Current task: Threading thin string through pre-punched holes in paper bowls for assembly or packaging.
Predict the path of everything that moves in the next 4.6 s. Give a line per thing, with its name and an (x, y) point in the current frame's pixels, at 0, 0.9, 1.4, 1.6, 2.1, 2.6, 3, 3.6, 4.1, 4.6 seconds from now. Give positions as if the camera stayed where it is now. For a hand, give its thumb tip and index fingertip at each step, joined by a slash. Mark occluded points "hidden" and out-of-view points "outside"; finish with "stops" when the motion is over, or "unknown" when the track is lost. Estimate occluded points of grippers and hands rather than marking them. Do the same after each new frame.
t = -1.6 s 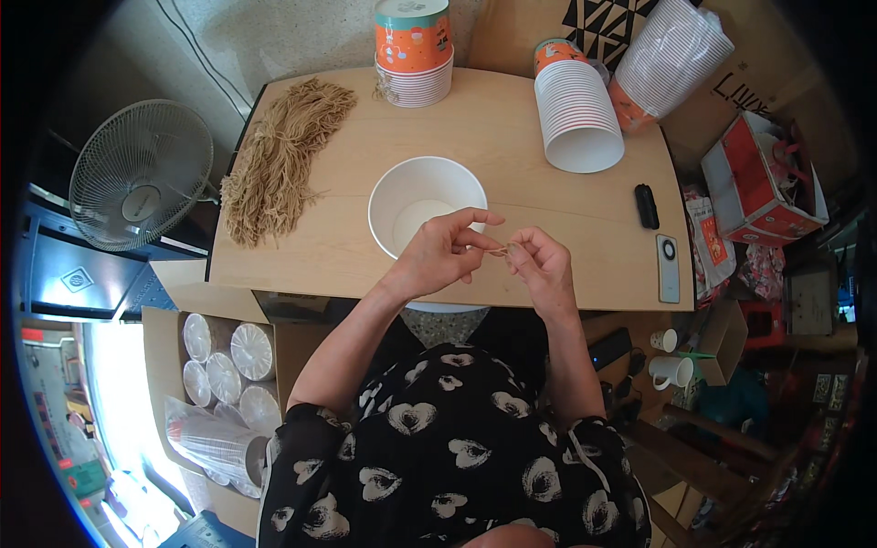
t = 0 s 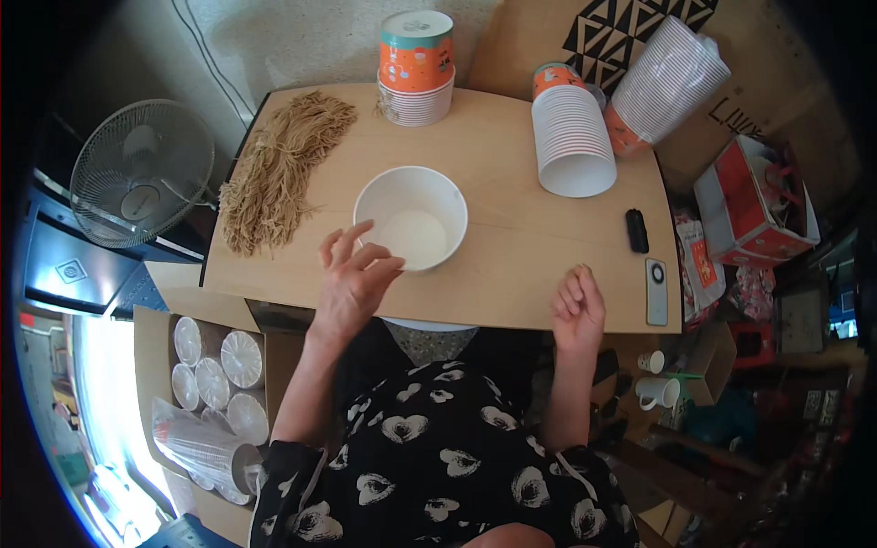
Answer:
orange paper bowl with white inside: (410, 218) (428, 222) (428, 222) (428, 222) (411, 227) (401, 232) (398, 230) (402, 233) (409, 235) (411, 233)
thin tan string: hidden (505, 310) (450, 329) (452, 335) (440, 293) (426, 247) (421, 250) (429, 257) (442, 281) (437, 265)
left hand: (395, 272)/(401, 257) (485, 329)/(489, 327) (454, 340)/(450, 336) (438, 339)/(433, 335) (390, 257)/(391, 244) (395, 246)/(394, 239) (402, 250)/(400, 243) (421, 274)/(421, 266) (434, 283)/(434, 278) (423, 283)/(422, 281)
right hand: (586, 273)/(579, 270) (531, 269)/(522, 271) (458, 330)/(450, 314) (468, 332)/(470, 331) (465, 208)/(462, 182) (434, 260)/(438, 256) (426, 263)/(430, 265) (434, 271)/(436, 267) (439, 289)/(444, 282) (479, 268)/(455, 256)

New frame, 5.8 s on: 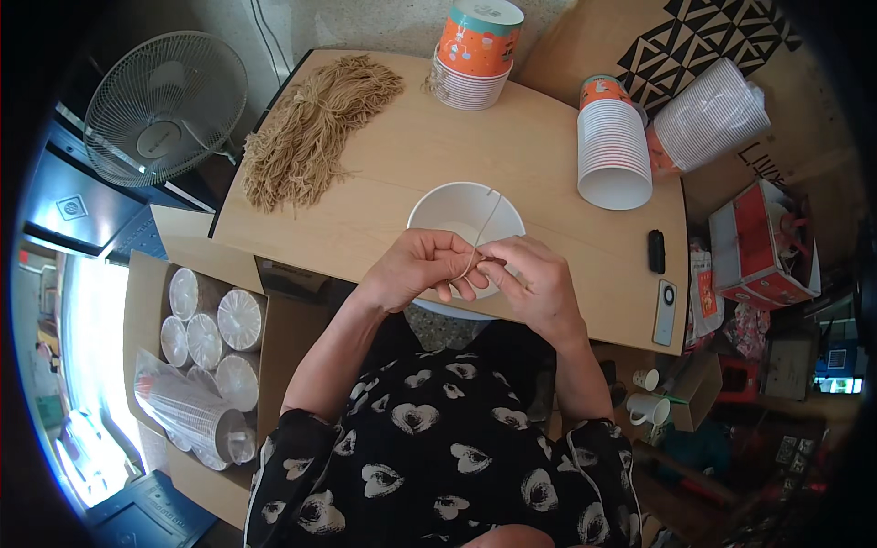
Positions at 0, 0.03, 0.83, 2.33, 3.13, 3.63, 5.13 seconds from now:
thin tan string: (476, 249) (475, 249) (492, 238) (473, 237) (482, 240) (480, 250) (477, 260)
left hand: (471, 254)/(477, 265) (472, 255)/(478, 265) (475, 251)/(477, 255) (465, 246)/(465, 235) (457, 246)/(459, 239) (462, 256)/(465, 248) (468, 265)/(466, 259)
right hand: (486, 266)/(489, 250) (486, 266)/(489, 251) (507, 244)/(508, 238) (479, 231)/(476, 236) (481, 262)/(490, 248) (479, 262)/(482, 258) (482, 261)/(475, 255)

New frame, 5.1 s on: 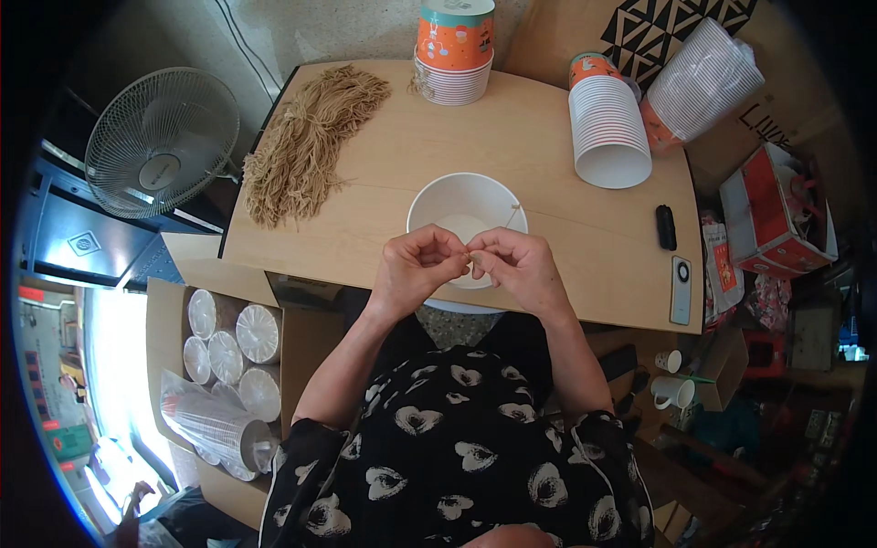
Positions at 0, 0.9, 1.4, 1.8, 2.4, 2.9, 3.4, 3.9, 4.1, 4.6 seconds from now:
orange paper bowl with white inside: (466, 227) (466, 227) (466, 227) (464, 234) (467, 246) (477, 235) (562, 56) (459, 5) (455, 9) (459, 31)
thin tan string: (471, 253) (472, 253) (473, 256) (478, 252) (489, 252) (513, 247) hidden hidden hidden hidden
left hand: (463, 259)/(460, 253) (464, 263)/(459, 255) (451, 262)/(459, 234) (456, 259)/(465, 233) (451, 267)/(450, 263) (430, 279)/(434, 272) (487, 41)/(484, 49) (413, 32)/(421, 33) (405, 27)/(387, 21) (476, 15)/(458, 11)
right hand: (477, 254)/(470, 249) (477, 256)/(473, 254) (480, 255)/(478, 253) (486, 248)/(486, 249) (513, 246)/(515, 249) (576, 229)/(574, 232) (689, 130)/(693, 96) (588, 238)/(581, 237) (587, 258)/(581, 257) (586, 264)/(581, 262)

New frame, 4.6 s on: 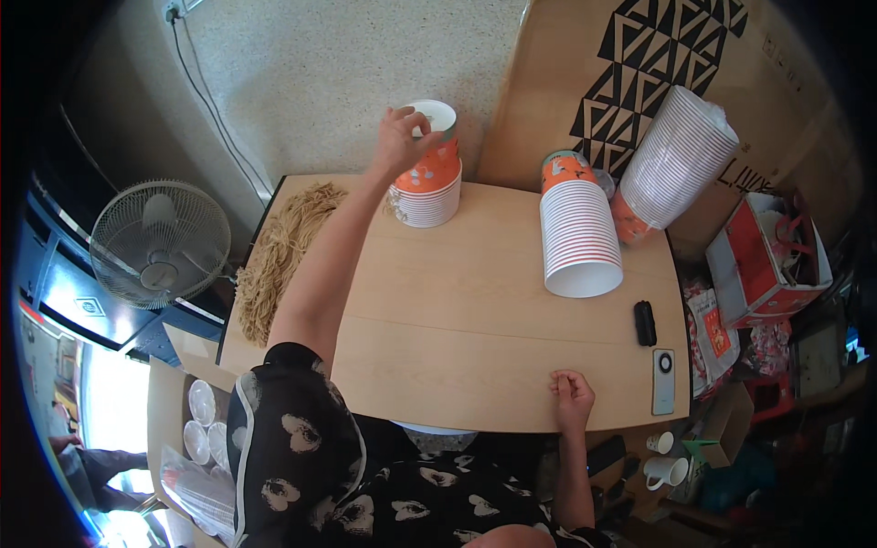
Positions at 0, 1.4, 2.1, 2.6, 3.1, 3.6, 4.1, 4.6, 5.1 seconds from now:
orange paper bowl with white inside: hidden hidden hidden (582, 278) (591, 283) (550, 334) (443, 323) (427, 320) (427, 320)
thin tan string: hidden hidden hidden hidden (551, 323) (454, 273) (354, 359) (369, 453) (423, 429)
left hand: (442, 134)/(425, 130) (281, 289)/(280, 284) (288, 302)/(287, 303) (545, 264)/(543, 258) (572, 262)/(567, 259) (440, 259)/(455, 233) (337, 352)/(339, 296) (356, 421)/(375, 361) (377, 426)/(400, 404)
right hand: (563, 375)/(557, 375) (600, 250)/(599, 254) (596, 256)/(590, 263) (579, 256)/(574, 263) (580, 263)/(578, 274) (547, 381)/(553, 381) (441, 370)/(441, 368) (395, 423)/(386, 407) (456, 428)/(453, 433)

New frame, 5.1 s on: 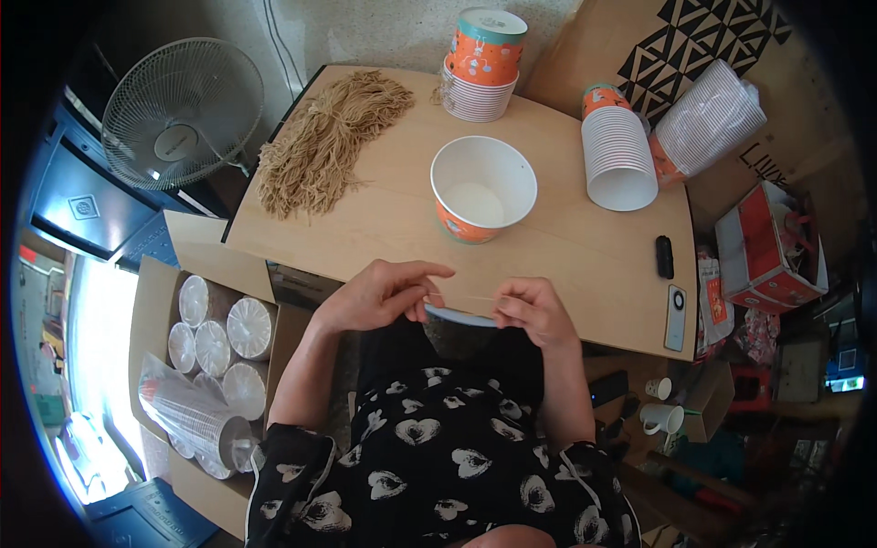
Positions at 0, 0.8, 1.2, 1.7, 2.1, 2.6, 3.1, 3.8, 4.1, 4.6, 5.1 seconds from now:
orange paper bowl with white inside: (482, 188) (482, 188) (482, 188) (482, 188) (482, 188) (489, 209) (502, 221) (488, 226) (486, 226) (487, 230) (486, 236)
thin tan string: (469, 297) (441, 335) (513, 318) (499, 288) (514, 292) (530, 327) (541, 303) (498, 279) (495, 279) (492, 282) (503, 294)
left hand: (418, 291)/(449, 265) (405, 342)/(414, 340) (507, 320)/(515, 289) (487, 294)/(491, 295) (510, 298)/(511, 285) (467, 259)/(469, 225) (462, 266)/(481, 238) (479, 273)/(482, 268) (477, 274)/(480, 268) (477, 282)/(481, 274) (496, 294)/(505, 285)
right hand: (503, 301)/(498, 309) (594, 284)/(591, 287) (522, 308)/(534, 309) (527, 303)/(525, 296) (525, 295)/(520, 290) (550, 302)/(545, 302) (543, 296)/(541, 296) (501, 283)/(489, 291) (499, 282)/(488, 289) (499, 284)/(488, 289) (506, 290)/(499, 295)

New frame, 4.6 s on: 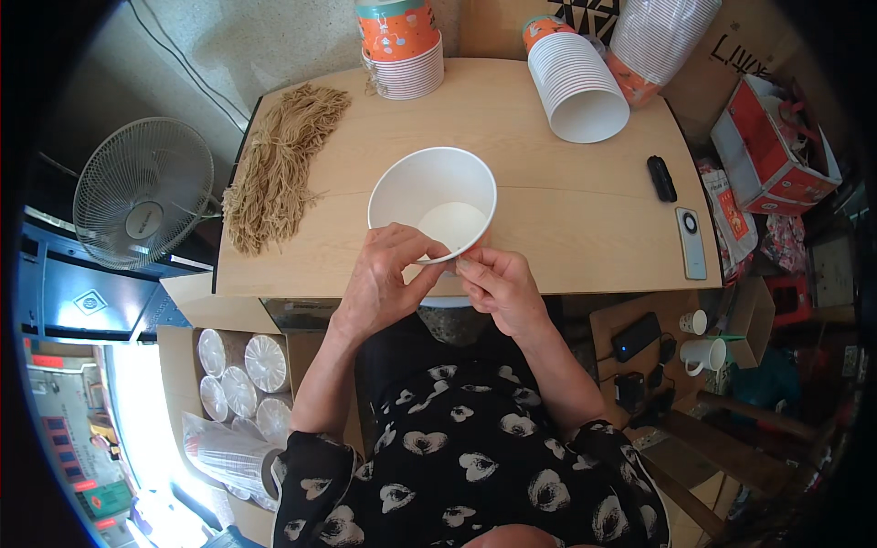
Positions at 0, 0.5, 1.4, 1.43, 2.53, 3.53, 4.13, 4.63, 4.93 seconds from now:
orange paper bowl with white inside: (433, 207) (432, 213) (435, 208) (435, 208) (410, 179) stops
thin tan string: (456, 260) (476, 269) (489, 252) (489, 251) (503, 256) (492, 222) (505, 219) (492, 228) (489, 238)
left hand: (438, 265)/(439, 255) (462, 273)/(471, 260) (472, 254)/(469, 251) (473, 253)/(469, 250) (483, 226)/(500, 210) (489, 232)/(493, 230) (487, 218)/(493, 229) (476, 238)/(481, 239) (470, 249)/(474, 242)
right hand: (464, 260)/(455, 268) (478, 264)/(474, 270) (493, 247)/(489, 239) (493, 247)/(489, 237) (509, 247)/(503, 239) (506, 217)/(504, 212) (521, 219)/(517, 218) (502, 223)/(504, 224) (499, 222)/(498, 220)

